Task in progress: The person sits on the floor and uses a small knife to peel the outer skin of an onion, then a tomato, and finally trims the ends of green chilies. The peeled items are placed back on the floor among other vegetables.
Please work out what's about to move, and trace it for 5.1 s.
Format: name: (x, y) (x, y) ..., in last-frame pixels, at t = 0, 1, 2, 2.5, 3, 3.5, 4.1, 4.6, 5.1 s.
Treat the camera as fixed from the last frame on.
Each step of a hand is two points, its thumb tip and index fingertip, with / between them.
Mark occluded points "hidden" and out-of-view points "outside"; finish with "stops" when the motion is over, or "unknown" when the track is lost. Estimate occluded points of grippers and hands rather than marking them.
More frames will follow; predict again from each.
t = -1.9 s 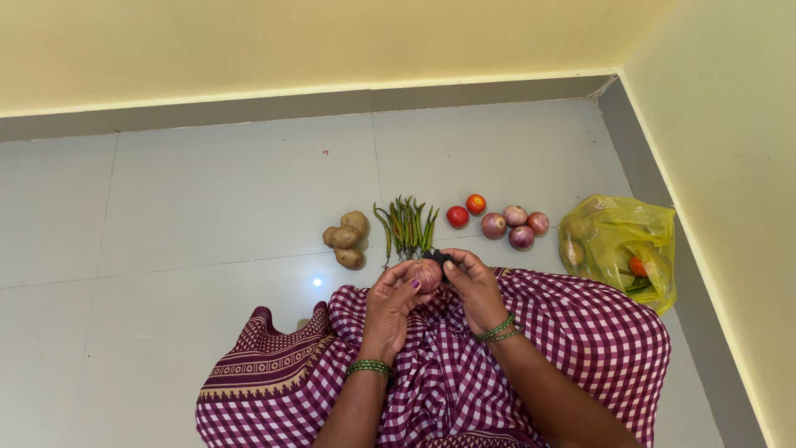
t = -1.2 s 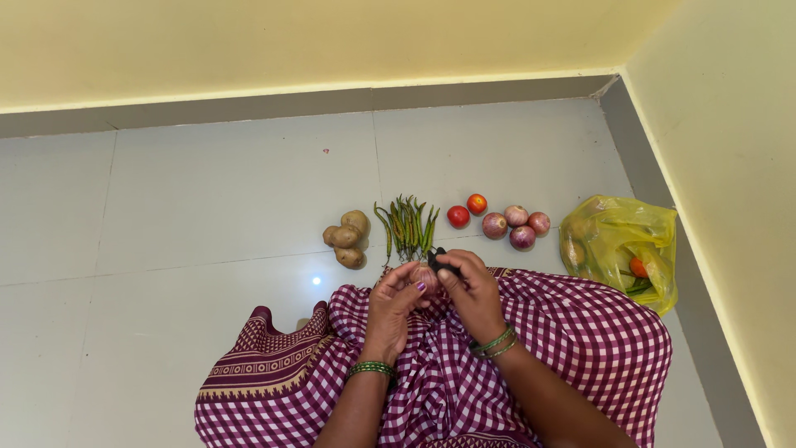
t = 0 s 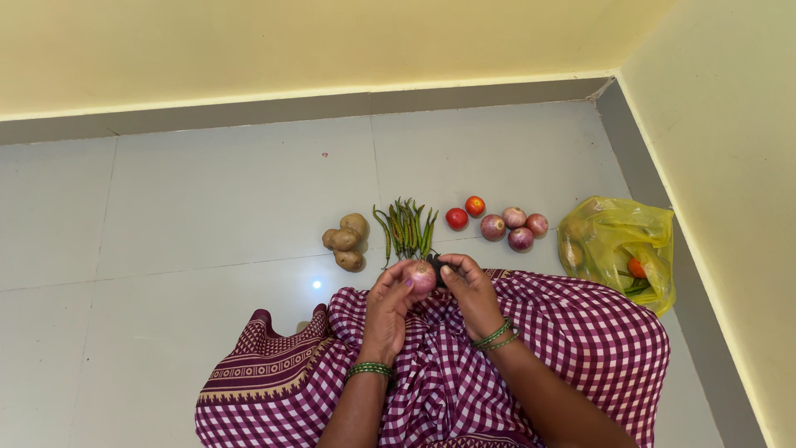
red onion: (420, 276) (415, 292) (501, 213) (495, 217) (495, 218) (517, 231) stops
small black scrub pad: (438, 265) (433, 284) (510, 194) (504, 196) (505, 196) (520, 205) (541, 242) (696, 302) hidden
left hand: (411, 279)/(411, 262) (411, 289)/(403, 262) (409, 296)/(414, 280) (412, 293)/(419, 279) (417, 302)/(424, 290) (435, 325)/(429, 312) (459, 339)/(454, 346) (426, 313)/(414, 310) (424, 344)/(407, 344)
right hand: (445, 268)/(438, 261) (420, 304)/(416, 273) (497, 220)/(501, 198) (502, 234)/(497, 209) (489, 240)/(496, 209) (513, 207)/(514, 203) (542, 235)/(546, 218) (716, 283)/(718, 289) (629, 292)/(616, 279)

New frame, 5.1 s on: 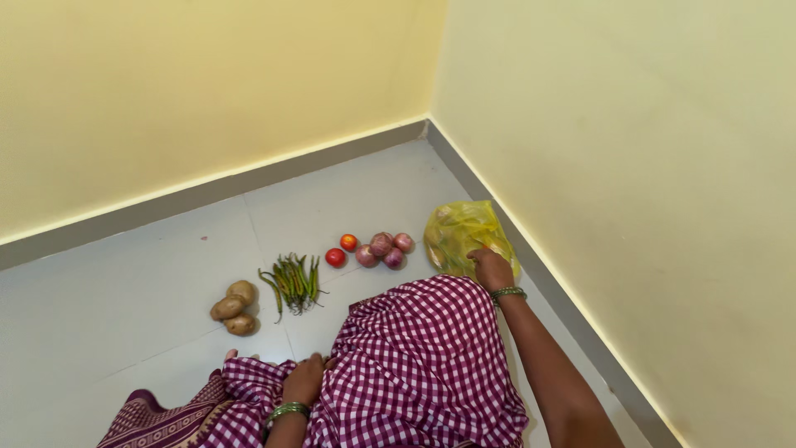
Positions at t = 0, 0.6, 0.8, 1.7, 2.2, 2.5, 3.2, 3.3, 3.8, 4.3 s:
small black scrub pad: hidden hidden hidden (324, 287) (306, 294) (295, 299) (309, 296) (309, 297) (302, 297) (313, 294)
left hand: (332, 360)/(320, 368) (330, 363)/(317, 373) (331, 367)/(316, 368) (279, 305)/(300, 300) (279, 306)/(295, 297) (281, 306)/(296, 300) (280, 304)/(299, 297) (280, 304)/(297, 296) (291, 304)/(292, 301) (290, 307)/(292, 298)
right hand: (478, 262)/(468, 255) (491, 253)/(492, 248) (491, 265)/(489, 253) (308, 280)/(312, 272) (292, 313)/(275, 300) (299, 300)/(291, 291) (310, 295)/(307, 291) (309, 297)/(307, 293) (299, 303)/(300, 291) (313, 293)/(311, 287)

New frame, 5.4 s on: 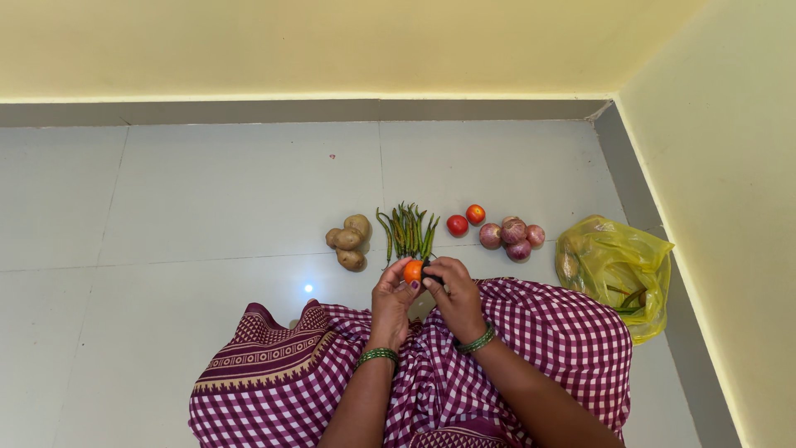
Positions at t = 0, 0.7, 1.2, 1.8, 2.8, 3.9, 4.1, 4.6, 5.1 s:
right hand: (427, 281)/(428, 269) (436, 272)/(434, 263) (430, 274)/(427, 265) (429, 284)/(423, 266) (429, 285)/(416, 272) (427, 279)/(422, 266) (438, 266)/(433, 258) (424, 281)/(422, 268) (439, 268)/(432, 262)

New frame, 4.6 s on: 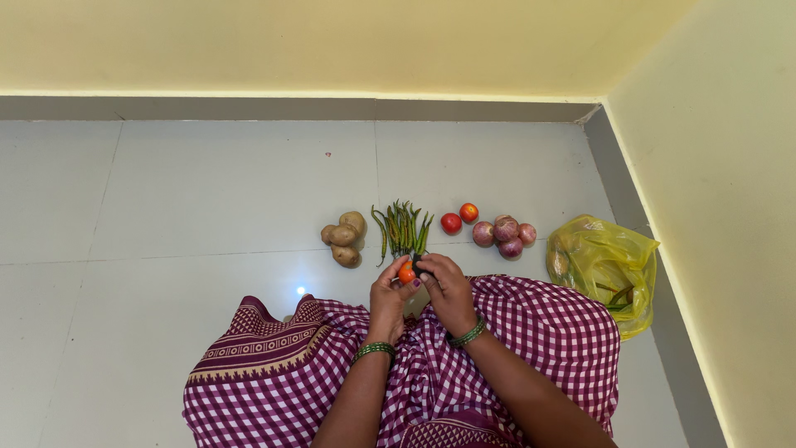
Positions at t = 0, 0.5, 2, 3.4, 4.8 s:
small black scrub pad: (420, 266) (433, 267) (421, 267) (430, 281) (430, 268)
right hand: (423, 276)/(421, 263) (437, 264)/(429, 259) (430, 279)/(419, 269) (429, 283)/(428, 262) (432, 277)/(431, 260)

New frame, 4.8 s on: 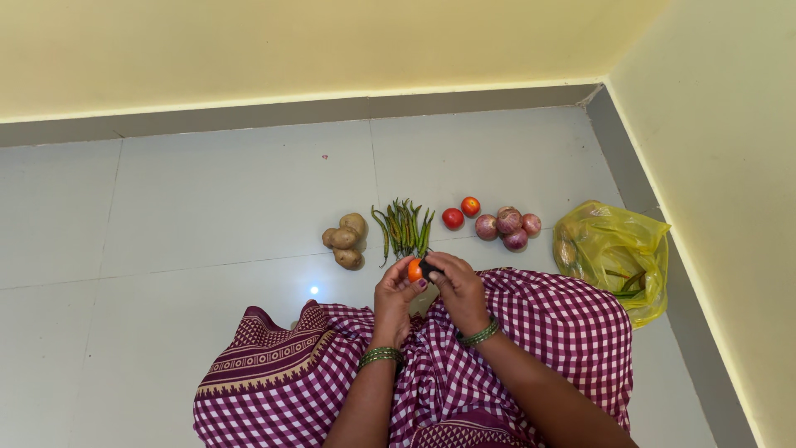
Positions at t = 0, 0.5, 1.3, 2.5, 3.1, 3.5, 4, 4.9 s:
right hand: (431, 275)/(429, 258) (437, 265)/(433, 251) (444, 262)/(434, 252) (434, 269)/(433, 256) (442, 267)/(436, 255) (432, 282)/(424, 268) (437, 267)/(432, 260) (438, 267)/(433, 260)

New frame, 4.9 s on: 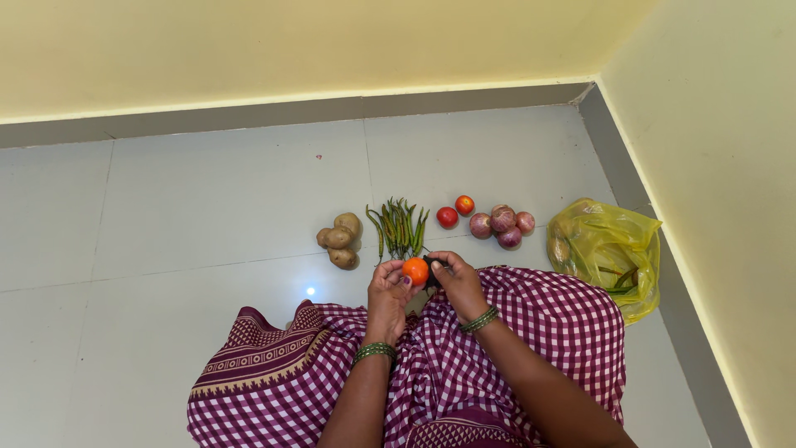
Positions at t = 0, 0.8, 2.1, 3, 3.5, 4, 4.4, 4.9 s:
right hand: (434, 264)/(429, 258) (437, 259)/(429, 252) (432, 264)/(430, 254) (436, 260)/(429, 249) (422, 272)/(422, 257) (436, 259)/(432, 250) (419, 274)/(423, 257) (436, 255)/(430, 248)

